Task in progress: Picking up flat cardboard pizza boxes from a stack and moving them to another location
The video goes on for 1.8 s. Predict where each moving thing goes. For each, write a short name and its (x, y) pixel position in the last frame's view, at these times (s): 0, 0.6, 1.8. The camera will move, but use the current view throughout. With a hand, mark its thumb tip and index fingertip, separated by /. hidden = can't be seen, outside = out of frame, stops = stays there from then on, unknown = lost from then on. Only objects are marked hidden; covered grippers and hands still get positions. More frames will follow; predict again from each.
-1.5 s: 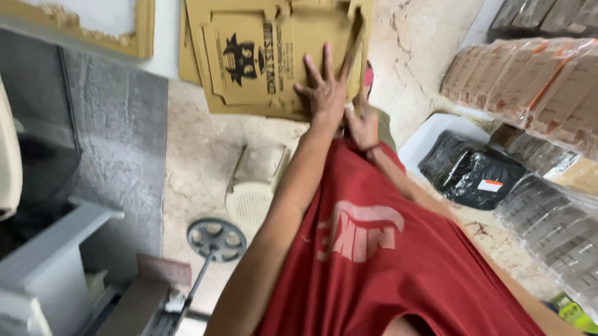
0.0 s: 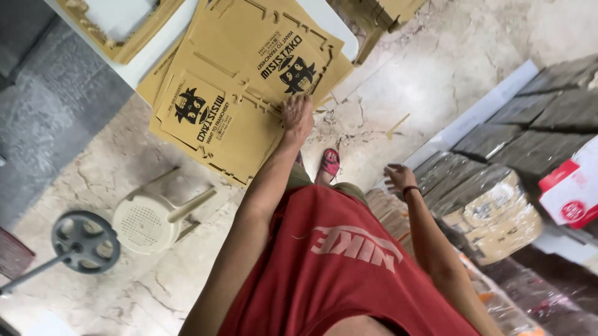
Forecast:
printed flat cardboard box sheets: (245, 89) (248, 100) (255, 93)
left hand: (306, 112)/(306, 103) (228, 172)/(208, 176) (241, 168)/(214, 180)
right hand: (381, 168)/(387, 164) (327, 41)/(333, 26) (321, 31)/(311, 8)

